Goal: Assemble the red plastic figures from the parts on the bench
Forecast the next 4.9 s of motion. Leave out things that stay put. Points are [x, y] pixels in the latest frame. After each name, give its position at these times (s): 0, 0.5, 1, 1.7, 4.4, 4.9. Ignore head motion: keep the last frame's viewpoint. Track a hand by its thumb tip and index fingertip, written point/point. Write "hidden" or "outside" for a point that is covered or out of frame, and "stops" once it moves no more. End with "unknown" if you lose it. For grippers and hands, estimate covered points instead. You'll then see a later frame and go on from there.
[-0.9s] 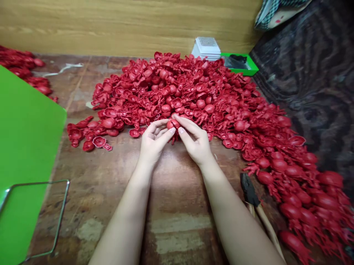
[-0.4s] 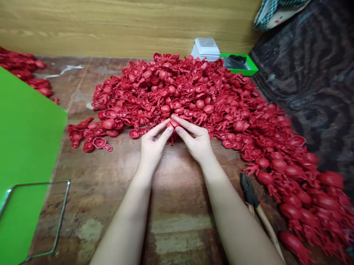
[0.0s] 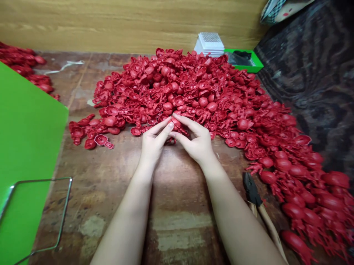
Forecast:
left hand: [174, 125]/[171, 117] [179, 127]/[177, 121] [180, 129]/[177, 122] [178, 126]/[173, 119] unknown
right hand: [170, 133]/[171, 116] [175, 132]/[172, 117] stops

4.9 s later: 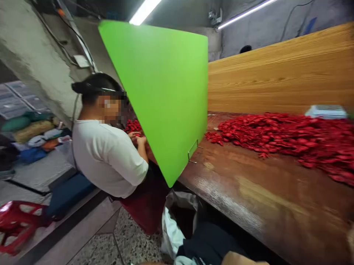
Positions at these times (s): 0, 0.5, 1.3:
red plastic figure: hidden [310, 261] [311, 221]

